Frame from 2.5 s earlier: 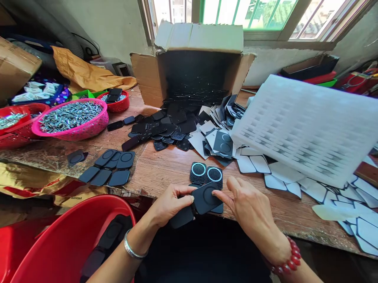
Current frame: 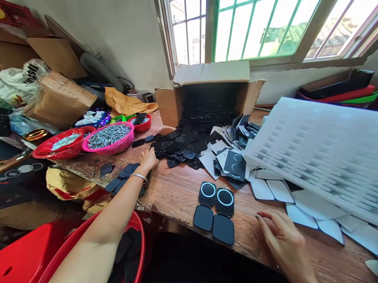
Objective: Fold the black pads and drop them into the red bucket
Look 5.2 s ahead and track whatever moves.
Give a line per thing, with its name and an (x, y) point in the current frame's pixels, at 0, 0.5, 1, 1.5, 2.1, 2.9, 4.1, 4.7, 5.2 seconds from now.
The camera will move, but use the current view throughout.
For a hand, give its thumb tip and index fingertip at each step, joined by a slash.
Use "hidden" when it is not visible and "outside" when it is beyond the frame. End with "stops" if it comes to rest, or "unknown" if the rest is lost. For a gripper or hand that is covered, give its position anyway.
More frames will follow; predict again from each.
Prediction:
black cover sticker with ring: (234, 168) (234, 168) (226, 183) (214, 204) (210, 207) (222, 210) (221, 217) (341, 213) (296, 214)
black cover sticker with ring: (236, 157) (236, 157) (232, 158) (208, 182) (211, 190) (177, 210) (160, 201) (248, 224) (233, 227)
white sticker backing sheet: hidden hidden (234, 161) (211, 194) (210, 196) (219, 190) (204, 198) (302, 231) (316, 242)
left hand: (155, 160)/(154, 150) (190, 171)/(194, 166) (196, 177)/(203, 184) (205, 189)/(206, 188) (207, 198)/(205, 191) (215, 191)/(211, 188) (196, 185)/(191, 178) (292, 225)/(289, 209) (304, 233)/(299, 224)
right hand: (261, 218)/(258, 216) (240, 179)/(236, 175) (236, 170)/(230, 167) (212, 188)/(206, 183) (212, 185)/(211, 191) (186, 231)/(178, 226) (245, 235)/(234, 232) outside/(377, 241) (338, 238)/(327, 242)

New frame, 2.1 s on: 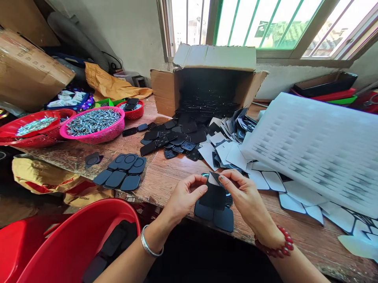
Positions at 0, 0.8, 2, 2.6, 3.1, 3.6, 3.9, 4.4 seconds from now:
black hinged pad: (204, 206) (204, 206) (204, 206) (204, 206) (204, 206) (204, 206) (207, 197) (187, 190)
black cover sticker with ring: (213, 198) (225, 200) (229, 208) (328, 199) (291, 202) (256, 193) (236, 188) (229, 194)
black cover sticker with ring: (215, 181) (184, 203) (159, 193) (245, 211) (235, 216) (201, 213) (184, 211) (160, 208)
white sticker backing sheet: (214, 187) (223, 182) (207, 189) (300, 218) (323, 229) (295, 213) stops
left hand: (213, 189)/(209, 182) (219, 182)/(214, 180) (198, 177)/(191, 169) (287, 211)/(284, 198) (304, 219)/(297, 211) (217, 214)/(222, 212) (214, 213)/(213, 194) (190, 195)/(190, 179)
right hand: (218, 176)/(215, 182) (195, 224)/(187, 219) (255, 225)/(247, 223) (366, 227)/(359, 222) (331, 222)/(320, 225) (237, 218)/(223, 213) (244, 192)/(247, 193) (239, 194)/(242, 201)

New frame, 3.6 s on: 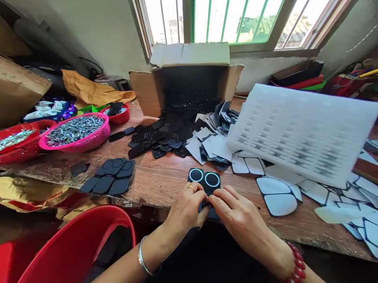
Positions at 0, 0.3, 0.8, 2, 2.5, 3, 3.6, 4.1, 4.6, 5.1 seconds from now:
black hinged pad: (196, 182) (195, 190) (174, 186) (205, 211) (203, 210) (202, 210) (201, 209) (202, 207) (202, 208) (199, 214)
black cover sticker with ring: (240, 180) (211, 177) (204, 184) (218, 199) (216, 199) (213, 198) (212, 196) (213, 196) (213, 198) (209, 201)
black cover sticker with ring: (189, 205) (173, 206) (149, 207) (166, 208) (165, 207) (164, 208) (165, 214) (164, 217) (163, 218) (163, 222)
left hand: (203, 205)/(208, 202) (203, 205)/(201, 187) (178, 190)/(178, 175) (209, 209)/(219, 202) (209, 207)/(216, 202) (209, 204)/(215, 201) (213, 202)/(217, 201) (210, 202)/(217, 197) (208, 204)/(216, 198) (209, 209)/(215, 201)
right hand: (217, 204)/(206, 202) (223, 179)/(227, 180) (220, 182)/(225, 189) (226, 194)/(233, 202) (224, 194)/(230, 200) (221, 192)/(228, 198) (222, 193)/(229, 202) (223, 193)/(227, 201) (222, 194)/(228, 202) (221, 197)/(229, 193)

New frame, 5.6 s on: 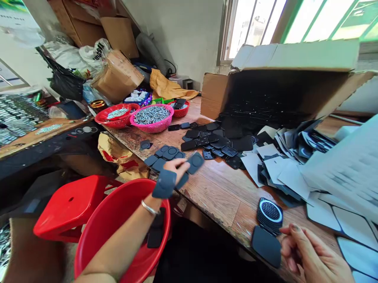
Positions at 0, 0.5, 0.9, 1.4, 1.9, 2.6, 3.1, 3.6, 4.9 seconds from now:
black hinged pad: (187, 170) (169, 155) (177, 161) hidden hidden hidden hidden hidden hidden
black hinged pad: (268, 231) (268, 231) (268, 231) (268, 228) (260, 220) (240, 221) (243, 234) (243, 235) (244, 237)
black cover sticker with ring: (194, 163) (173, 150) (183, 156) hidden hidden hidden hidden hidden hidden
black cover sticker with ring: (165, 184) (154, 167) (230, 213) (272, 252) (324, 243) (278, 228) (267, 233) (266, 234) (268, 236)
left hand: (189, 165)/(190, 165) (175, 151)/(173, 145) (275, 208)/(273, 198) (291, 219)/(282, 205) (281, 257)/(281, 243) (251, 223)/(248, 222) (249, 231)/(256, 233) (248, 232)/(256, 233) (251, 233)/(258, 234)
right hand: (287, 227)/(279, 232) (282, 232)/(280, 236) (276, 234)/(270, 229) (305, 282)/(297, 281) (359, 263)/(352, 269) (299, 231)/(296, 238) (286, 233)/(282, 239) (284, 233)/(281, 238) (285, 233)/(289, 246)

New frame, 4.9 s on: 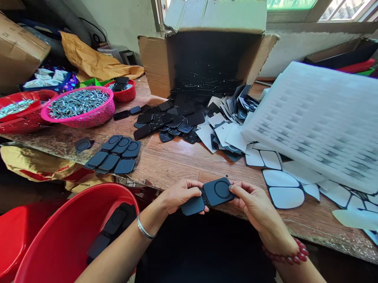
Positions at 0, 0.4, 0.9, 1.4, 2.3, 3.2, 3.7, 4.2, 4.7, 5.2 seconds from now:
black hinged pad: (204, 199) (204, 199) (203, 199) (202, 198) (205, 200) (122, 149) (117, 149) (109, 148) stops
black cover sticker with ring: (219, 191) (219, 191) (218, 191) (216, 190) (218, 193) (129, 140) (123, 143) (115, 140) stops
white sticker backing sheet: (283, 189) (283, 189) (283, 189) (283, 189) (283, 189) (283, 189) (254, 181) (284, 188) (285, 172) hidden
white plastic tray: (318, 121) (318, 121) (318, 121) (318, 121) (318, 121) (318, 121) (318, 121) (318, 121) (318, 121) (348, 122)
left hand: (205, 195)/(212, 193) (207, 195)/(212, 192) (211, 191)/(209, 192) (209, 192)/(210, 191) (212, 195)/(214, 195) (117, 146)/(117, 145) (134, 145)/(134, 139) (235, 180)/(238, 169) (274, 183)/(274, 174) unknown
right hand: (229, 184)/(233, 192) (229, 184)/(232, 191) (227, 185)/(231, 192) (227, 185)/(231, 193) (230, 187)/(234, 197) (218, 185)/(219, 187) (246, 185)/(255, 171) (287, 181)/(281, 177) (280, 178)/(275, 171) (306, 158)/(305, 139)

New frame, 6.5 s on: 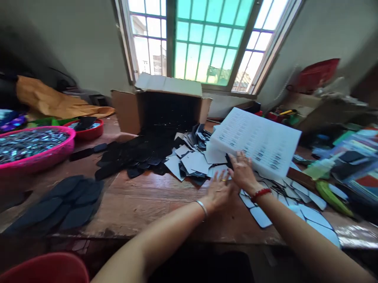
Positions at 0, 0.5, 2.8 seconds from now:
left hand: (236, 191)/(235, 181) (208, 175)/(211, 171) (226, 124)/(221, 131)
right hand: (230, 167)/(228, 156) (228, 202)/(222, 188) (243, 201)/(241, 202)

